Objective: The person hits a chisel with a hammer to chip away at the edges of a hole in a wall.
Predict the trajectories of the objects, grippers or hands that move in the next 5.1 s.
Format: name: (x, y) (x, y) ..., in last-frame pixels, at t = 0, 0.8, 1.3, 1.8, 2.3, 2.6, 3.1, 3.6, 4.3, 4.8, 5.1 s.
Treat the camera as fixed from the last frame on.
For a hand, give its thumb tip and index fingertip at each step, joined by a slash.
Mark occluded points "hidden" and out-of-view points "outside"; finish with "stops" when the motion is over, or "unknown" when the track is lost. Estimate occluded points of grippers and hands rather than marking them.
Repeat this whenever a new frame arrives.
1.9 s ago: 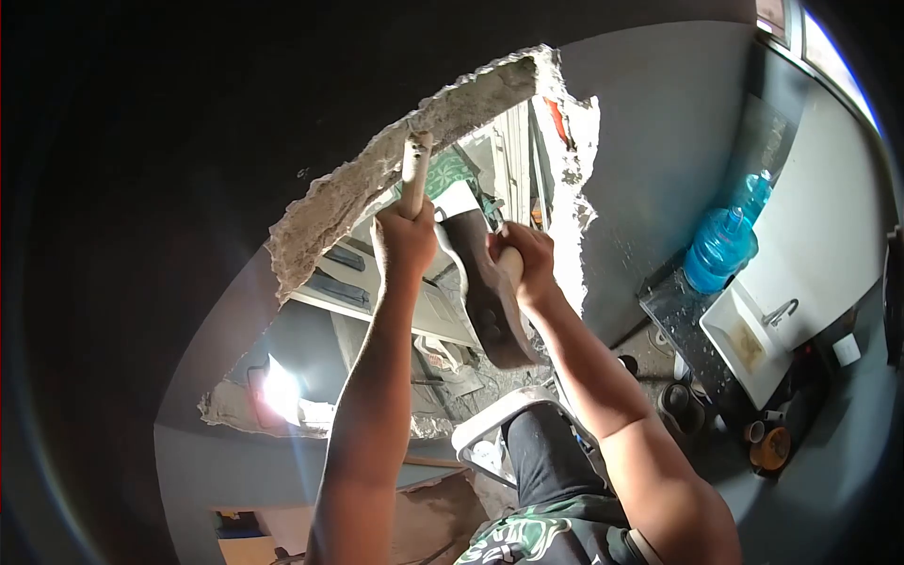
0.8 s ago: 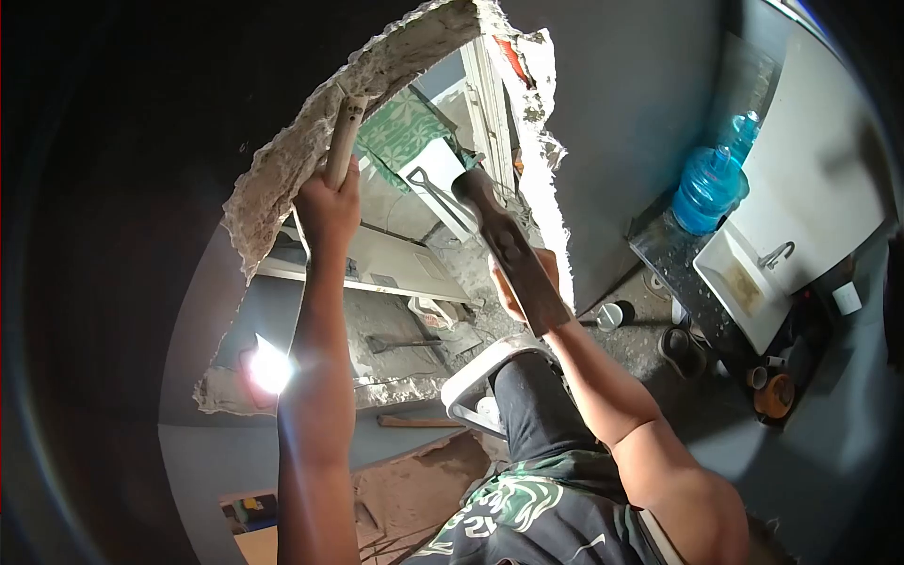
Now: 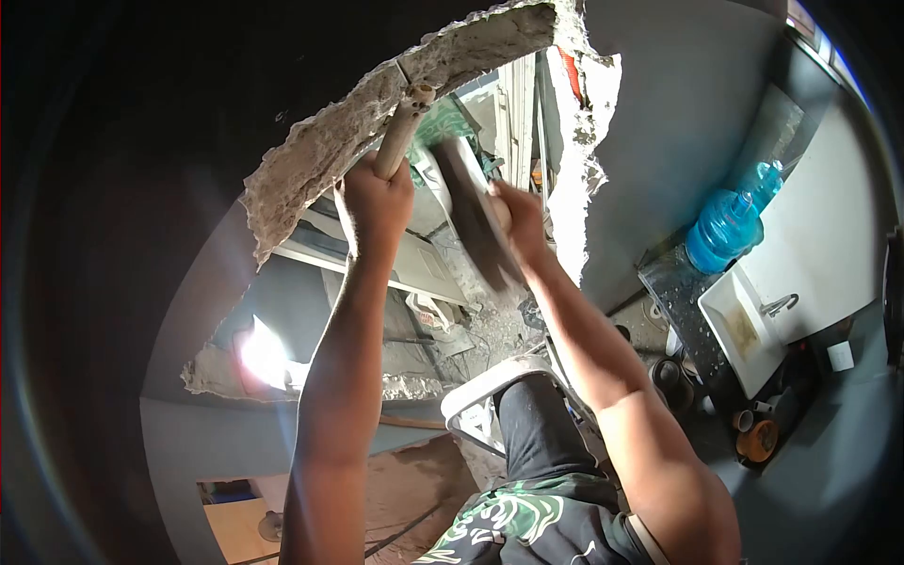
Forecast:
claw hammer with wooden handle: (487, 219) (524, 211) (504, 291) (525, 257) (490, 232) (495, 246) (503, 266) (494, 301) (525, 258) (577, 272) (490, 155)
chisel with white pipe handle: (398, 134) (400, 131) (411, 124) (395, 135) (398, 134) (399, 142) (404, 137) (407, 133) (422, 146) (400, 128) (403, 122)
left hand: (402, 150)/(395, 171) (408, 149)/(403, 171) (440, 157)/(429, 180) (417, 144)/(415, 170) (411, 145)/(407, 173) (406, 144)/(408, 162) (423, 139)/(424, 159) (424, 135)/(424, 157) (438, 176)/(426, 183) (407, 154)/(398, 174) (413, 154)/(406, 179)
right hand: (476, 203)/(493, 213) (480, 195)/(499, 195) (482, 239)/(511, 249) (497, 234)/(524, 244) (479, 212)/(492, 209) (500, 198)/(519, 219) (500, 222)/(522, 235) (476, 224)/(499, 234) (527, 274)/(536, 273) (546, 299)/(539, 288) (485, 215)/(485, 214)

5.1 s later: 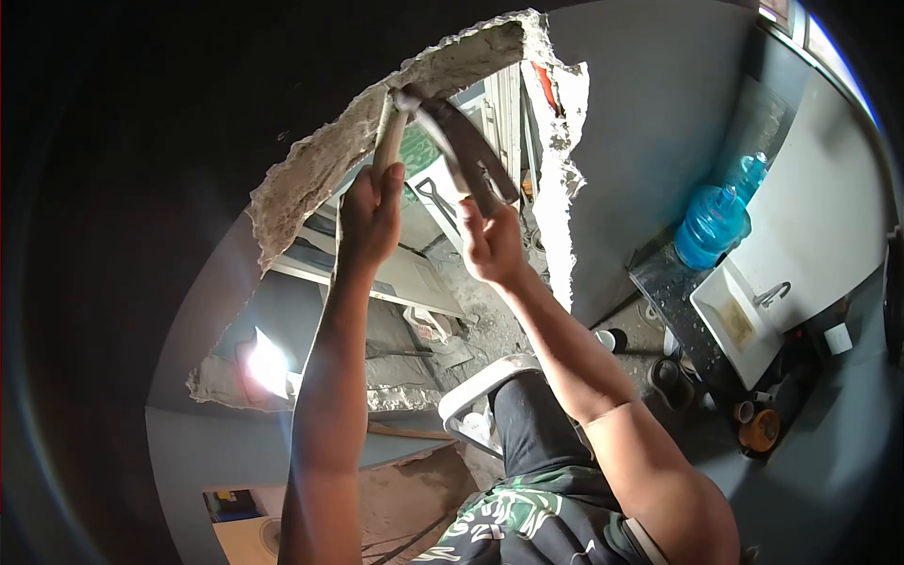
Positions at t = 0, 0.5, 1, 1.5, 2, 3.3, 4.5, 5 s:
claw hammer with wooden handle: (466, 164) (509, 208) (417, 201) (426, 263) (428, 181) (586, 253) (597, 156) (581, 138)
chisel with white pipe handle: (388, 138) (391, 141) (379, 139) (385, 142) (389, 137) (413, 121) (443, 95) (442, 90)
left hand: (398, 167)/(394, 189) (401, 162)/(396, 186) (403, 160)/(383, 150) (416, 157)/(412, 186) (424, 153)/(413, 168) (411, 147)/(389, 172) (457, 107)/(427, 133) (460, 105)/(424, 131)
right hand: (464, 217)/(465, 217) (468, 218)/(466, 217) (428, 233)/(449, 221) (446, 259)/(474, 231) (442, 214)/(475, 208) (570, 279)/(532, 266) (603, 154)/(546, 183) (576, 135)/(528, 172)

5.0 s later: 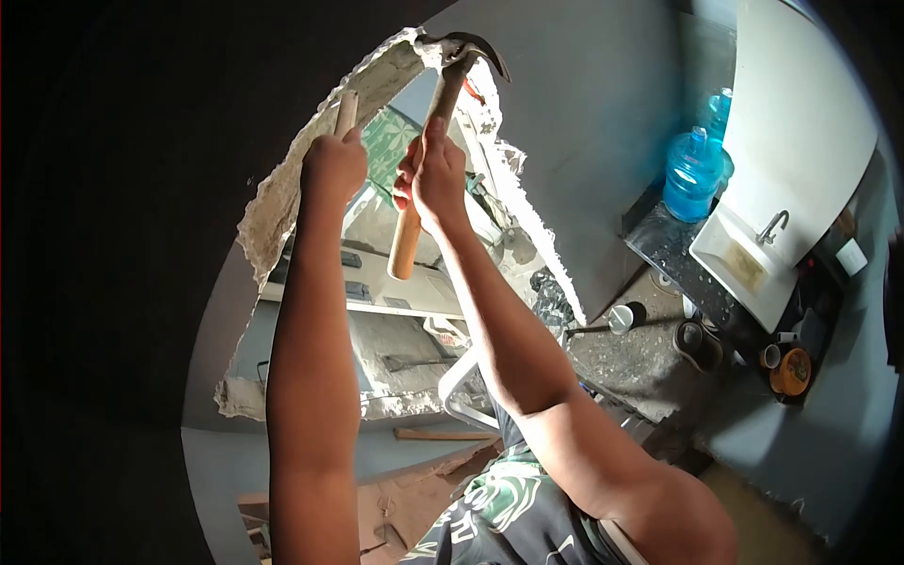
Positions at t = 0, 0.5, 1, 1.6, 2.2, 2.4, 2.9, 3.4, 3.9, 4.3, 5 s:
claw hammer with wooden handle: (441, 116) (460, 118) (431, 157) (398, 150) (391, 158) (454, 140) (453, 131) (407, 141) (535, 247) (553, 320) (525, 243)
chisel with white pipe handle: (345, 119) (347, 125) (344, 129) (353, 120) (354, 116) (351, 109) (351, 105) (351, 108) (417, 319) (417, 348) (339, 158)
left hand: (357, 126)/(344, 151) (356, 133)/(334, 154) (351, 137)/(327, 150) (365, 140)/(347, 163) (361, 116)/(359, 141) (360, 109)/(374, 133) (361, 100)/(378, 122) (363, 108)/(370, 118) (422, 342)/(415, 348) (427, 372)/(423, 366) (349, 168)/(352, 179)
right hand: (433, 116)/(408, 157) (461, 119)/(431, 155) (431, 156)/(400, 189) (401, 140)/(385, 181) (401, 138)/(386, 180) (463, 127)/(425, 157) (460, 116)/(424, 147) (428, 114)/(408, 153) (525, 262)/(537, 274) (554, 342)/(563, 339) (509, 268)/(520, 280)

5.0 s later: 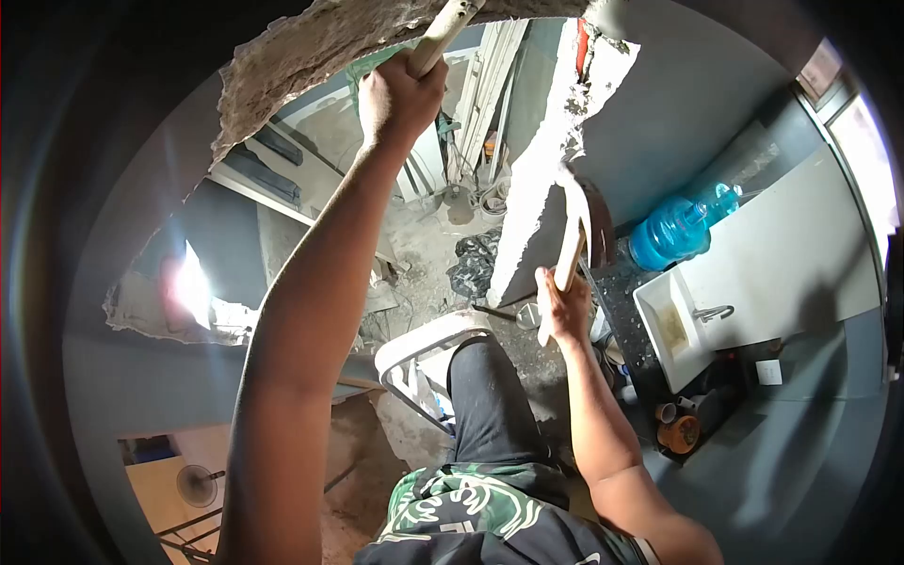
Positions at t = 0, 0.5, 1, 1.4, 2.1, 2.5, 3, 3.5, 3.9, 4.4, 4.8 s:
claw hammer with wooden handle: (571, 251) (552, 182) (491, 101) (496, 260) (565, 167) (531, 87) (563, 91) (599, 126) (652, 204) (606, 208) (698, 253)
chisel with white pipe handle: (438, 37) (451, 34) (447, 5) (454, 81) (436, 37) (450, 33) (449, 22) (451, 37) (460, 45) (436, 54) (423, 42)
left hand: (445, 56)/(431, 72) (453, 50)/(449, 54) (459, 41)/(460, 56) (460, 104)/(446, 113) (438, 71)/(426, 84) (442, 75)/(429, 88) (452, 62)/(429, 84) (439, 81)/(426, 88) (447, 75)/(432, 83) (429, 93)/(417, 102) (414, 77)/(418, 90)
right hand: (542, 268)/(545, 284) (537, 135)/(547, 138) (511, 137)/(522, 130) (511, 269)/(520, 268) (491, 161)/(501, 175) (505, 129)/(513, 153) (513, 134)/(522, 154) (520, 138)/(525, 162) (551, 175)/(560, 196) (592, 233)/(551, 231) (630, 290)/(557, 200)

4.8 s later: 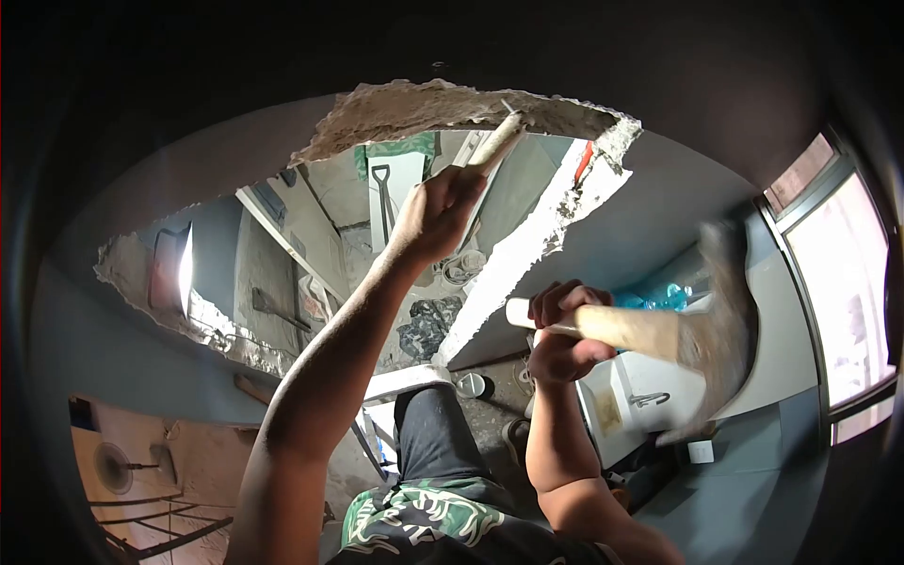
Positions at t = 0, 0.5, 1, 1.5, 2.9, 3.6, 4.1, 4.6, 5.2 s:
claw hammer with wooden handle: (643, 332) (636, 283) (649, 320) (649, 268) (619, 282) (607, 290) (585, 229) (548, 211) (602, 298)
chisel with white pipe handle: (493, 148) (503, 151) (495, 150) (497, 143) (481, 159) (484, 145) (486, 145) (489, 141) (485, 176)
left hand: (482, 176)/(474, 182) (491, 182)/(481, 188) (485, 176)/(467, 187) (499, 168)/(474, 179) (482, 191)/(457, 193) (486, 186)/(475, 188) (494, 185)/(476, 188) (510, 185)/(479, 199) (470, 210)/(458, 200)
right hand: (603, 348)/(562, 291) (614, 305)/(562, 274) (626, 341)/(572, 280) (636, 286)/(572, 259) (560, 288)/(558, 304) (523, 250)/(518, 272) (517, 240)/(523, 252) (512, 238)/(523, 243) (531, 273)/(535, 293)

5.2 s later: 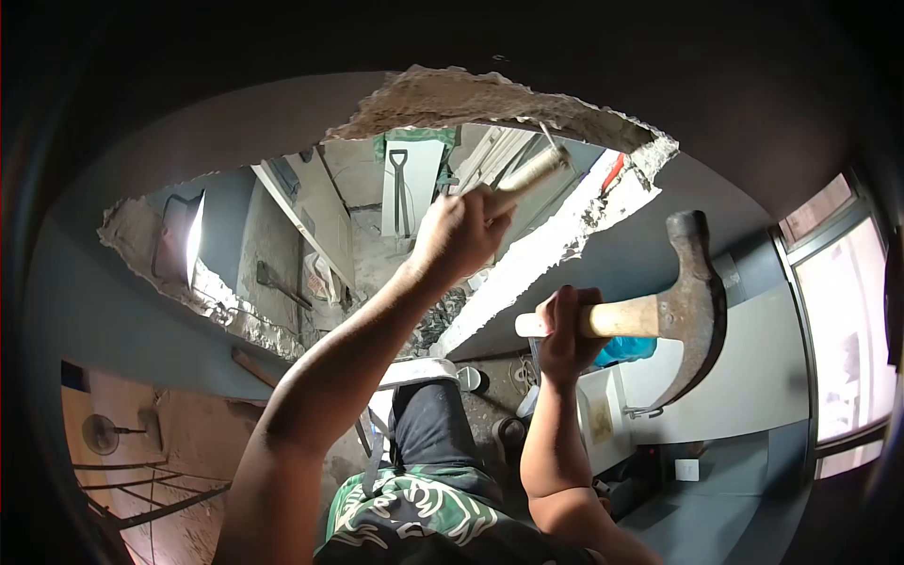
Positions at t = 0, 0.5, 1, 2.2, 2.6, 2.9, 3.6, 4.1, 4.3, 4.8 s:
claw hammer with wooden handle: (631, 316) (618, 292) (567, 215) (667, 285) (589, 271) (577, 268) (618, 291) (591, 279) (531, 316) (492, 472)
chisel with white pipe handle: (527, 178) (520, 160) (515, 157) (531, 160) (536, 173) (540, 203) (551, 162) (541, 159) (461, 270) (381, 340)
left hand: (508, 211)/(495, 199) (502, 191)/(487, 191) (518, 197)/(493, 198) (534, 193)/(499, 191) (531, 210)/(496, 197) (533, 223)/(515, 222) (544, 181)/(522, 176) (532, 183)/(511, 191) (456, 301)/(436, 306) (395, 351)/(402, 342)
right hand: (565, 284)/(566, 303) (538, 256)/(544, 262) (534, 242)/(537, 253) (603, 253)/(594, 274) (540, 275)/(533, 293) (548, 292)/(549, 306) (577, 291)/(572, 304) (560, 285)/(556, 300) (517, 324)/(516, 336) (486, 489)/(494, 489)

